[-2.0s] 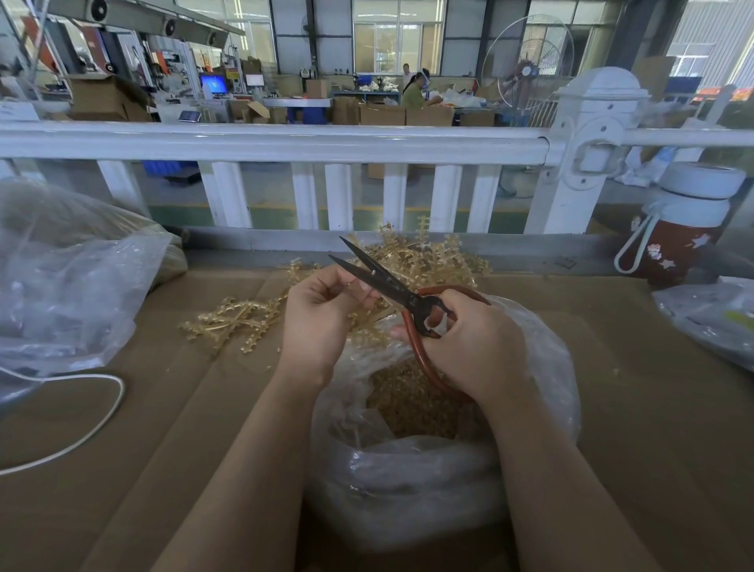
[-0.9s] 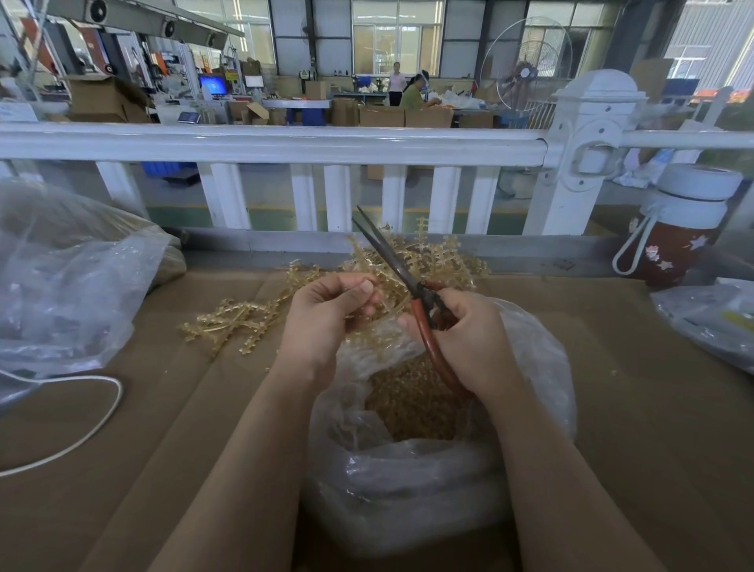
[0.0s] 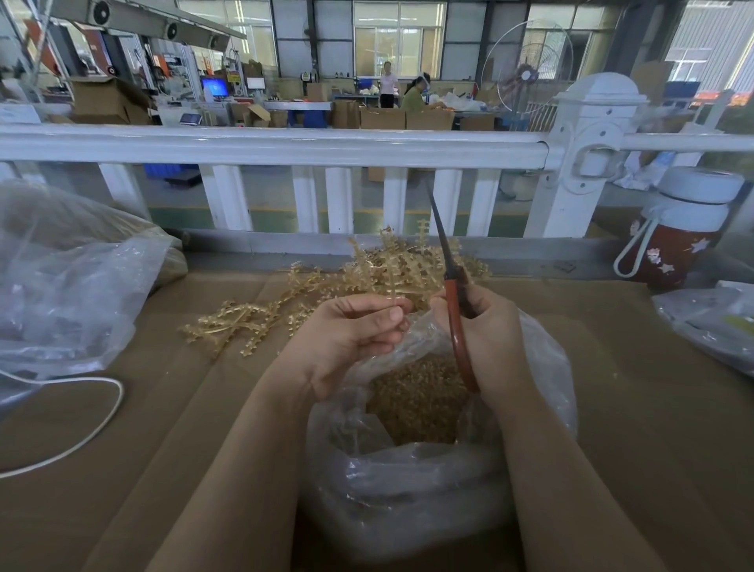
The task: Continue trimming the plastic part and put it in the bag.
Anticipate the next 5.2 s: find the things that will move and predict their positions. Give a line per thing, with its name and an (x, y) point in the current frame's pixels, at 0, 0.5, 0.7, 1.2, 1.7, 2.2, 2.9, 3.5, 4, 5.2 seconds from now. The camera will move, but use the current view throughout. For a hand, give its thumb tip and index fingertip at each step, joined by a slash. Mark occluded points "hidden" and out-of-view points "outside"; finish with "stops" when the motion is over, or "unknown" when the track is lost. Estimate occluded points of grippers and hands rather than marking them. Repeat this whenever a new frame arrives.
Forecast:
red-handled scissors: (454, 277) (431, 291) (421, 302) (415, 310) (414, 310) (412, 311) (414, 309) (412, 310) (418, 304) (418, 294)
gold plastic sprig: (392, 290) (356, 261) (351, 265) (339, 264) (340, 265) (337, 267) (353, 271) (351, 273) (347, 273) (393, 309)
left hand: (402, 316)/(410, 311) (367, 288)/(367, 269) (364, 292)/(363, 278) (365, 294)/(369, 283) (362, 290)/(358, 268) (361, 286)/(361, 276) (363, 291)/(370, 290) (361, 289)/(364, 289) (357, 289)/(361, 287) (406, 323)/(395, 319)
right hand: (430, 298)/(432, 306) (400, 311)/(420, 308) (391, 325)/(419, 318) (388, 333)/(414, 317) (390, 329)/(411, 319) (385, 334)/(407, 320) (389, 330)/(422, 325) (385, 336)/(418, 325) (386, 326)/(416, 329) (401, 322)/(404, 323)

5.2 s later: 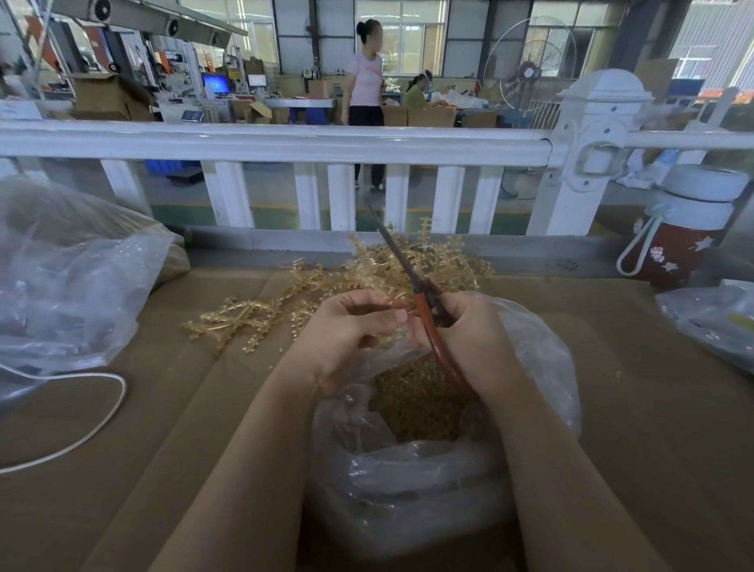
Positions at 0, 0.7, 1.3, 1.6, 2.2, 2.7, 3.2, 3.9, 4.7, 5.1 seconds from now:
red-handled scissors: (423, 290) (419, 299) (418, 303) (417, 303) (417, 304) (418, 303) (423, 291) (423, 296) (418, 304) (419, 305)
gold plastic sprig: (398, 305) (361, 282) (355, 282) (358, 283) (358, 278) (357, 275) (401, 302) (374, 278) (367, 280) (368, 281)
left hand: (411, 319)/(400, 315) (372, 287)/(373, 298) (368, 289)/(381, 292) (370, 286)/(380, 289) (368, 283)/(372, 289) (367, 282)/(370, 289) (402, 309)/(407, 304) (382, 285)/(383, 296) (366, 283)/(375, 291) (365, 282)/(375, 289)
right hand: (405, 318)/(408, 319) (388, 326)/(421, 312) (395, 329)/(428, 320) (398, 327)/(428, 319) (392, 323)/(425, 318) (396, 319)/(429, 322) (404, 312)/(412, 317) (393, 320)/(419, 320) (400, 320)/(429, 318) (400, 321)/(430, 322)

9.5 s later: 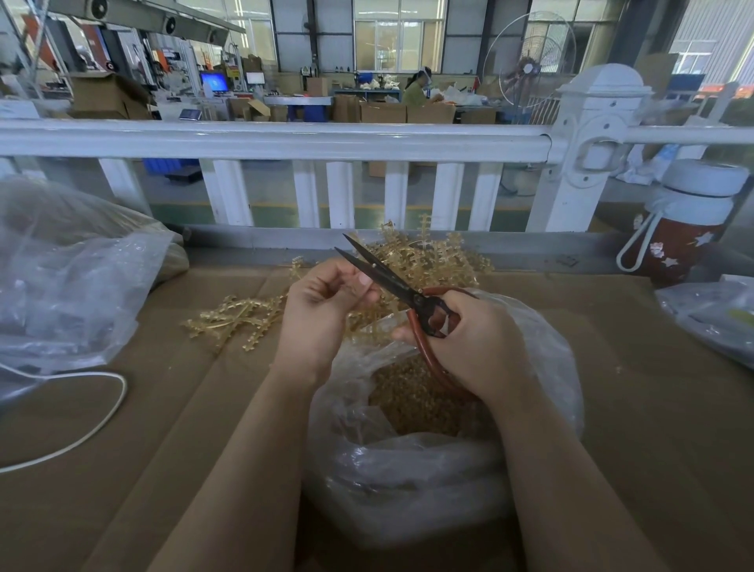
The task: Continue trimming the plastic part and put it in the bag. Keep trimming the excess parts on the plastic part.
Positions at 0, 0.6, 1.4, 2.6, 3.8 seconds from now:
red-handled scissors: (419, 303) (419, 304) (437, 284) (435, 287) (428, 293)
gold plastic sprig: (363, 277) (352, 294) (352, 306) (219, 310) (225, 325)
left hand: (364, 281)/(370, 281) (340, 268)/(348, 273) (314, 276)/(312, 272) (218, 309)/(195, 289) (321, 306)/(326, 297)
right hand: (391, 329)/(417, 318) (387, 330)/(417, 325) (412, 301)/(427, 315) (412, 304)/(425, 313) (400, 319)/(427, 320)

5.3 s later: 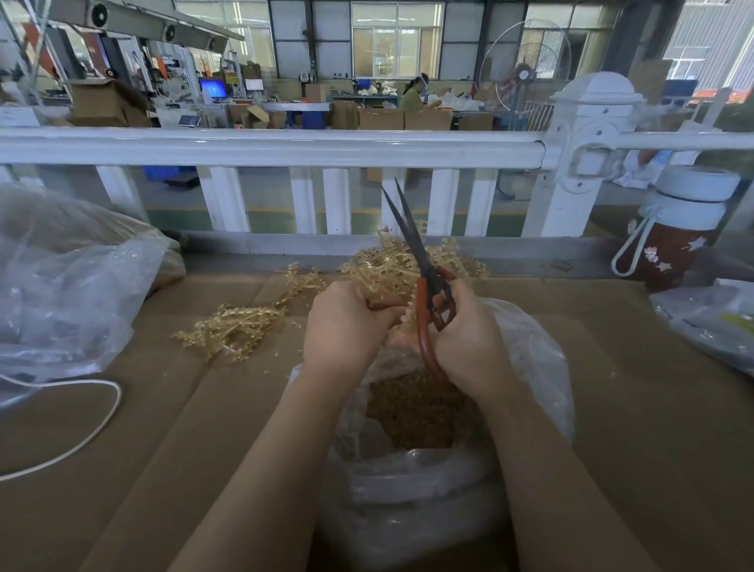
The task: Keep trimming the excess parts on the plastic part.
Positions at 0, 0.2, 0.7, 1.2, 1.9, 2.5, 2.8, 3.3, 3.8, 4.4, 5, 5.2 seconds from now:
red-handled scissors: (430, 277) (426, 286) (456, 275) (440, 277) (515, 251) (454, 265) (480, 262) (479, 260) (484, 258) (475, 263) (457, 266) (449, 269)
gold plastic sprig: (395, 307) (377, 297) (335, 286) (381, 296) (372, 285) (393, 296) (413, 295) (418, 296) (413, 290) (405, 291) (403, 295) (404, 299)
left hand: (391, 308)/(396, 307) (400, 307)/(403, 304) (362, 287)/(364, 290) (393, 295)/(380, 304) (359, 269)/(363, 277) (371, 252)/(401, 289) (395, 298)/(393, 289) (416, 316)/(420, 298) (382, 267)/(404, 281) (371, 264)/(400, 276) (386, 272)/(398, 290) (399, 280)/(407, 294)
right hand: (383, 332)/(421, 300) (408, 308)/(422, 311) (437, 291)/(441, 304) (422, 299)/(430, 298) (481, 276)/(490, 262) (418, 303)/(424, 304) (438, 289)/(443, 292) (437, 287)/(437, 292) (446, 286)/(440, 281) (442, 288)/(443, 292) (413, 299)/(429, 300) (406, 304)/(424, 303)

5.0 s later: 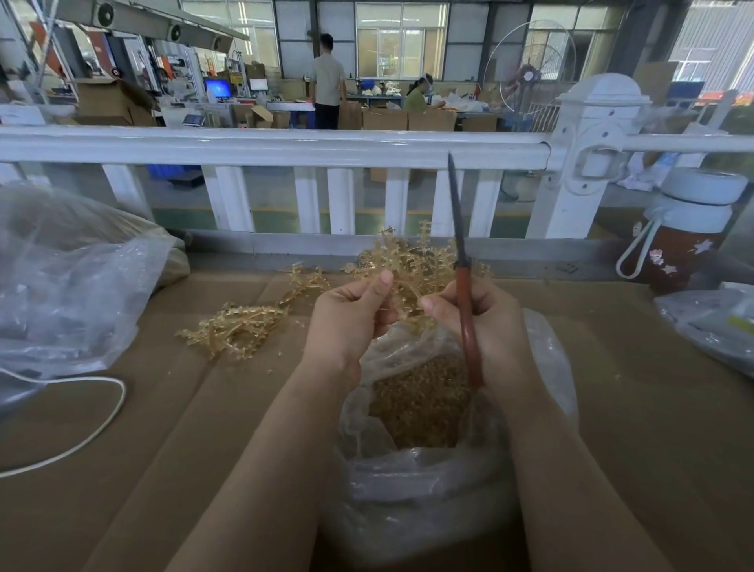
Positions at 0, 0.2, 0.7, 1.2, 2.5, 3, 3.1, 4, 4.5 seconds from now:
red-handled scissors: (462, 267) (455, 269) (449, 271) (426, 288) (414, 304) (415, 305) (416, 304) (415, 303) (420, 297)
gold plastic sprig: (408, 295) (409, 299) (412, 295) (375, 270) (353, 261) (348, 261) (349, 261) (360, 263) (373, 274)
left hand: (391, 272)/(403, 290) (404, 280)/(412, 294) (416, 304)/(415, 309) (381, 278)/(384, 275) (369, 278)/(369, 267) (370, 278)/(369, 268) (370, 279)/(369, 270) (371, 284)/(373, 276) (381, 293)/(380, 284)
right hand: (417, 299)/(434, 300) (411, 304)/(429, 304) (405, 311)/(424, 306) (391, 319)/(411, 306) (384, 340)/(415, 329) (386, 340)/(427, 338) (386, 338)/(425, 334) (387, 337)/(420, 333) (390, 323)/(419, 332)

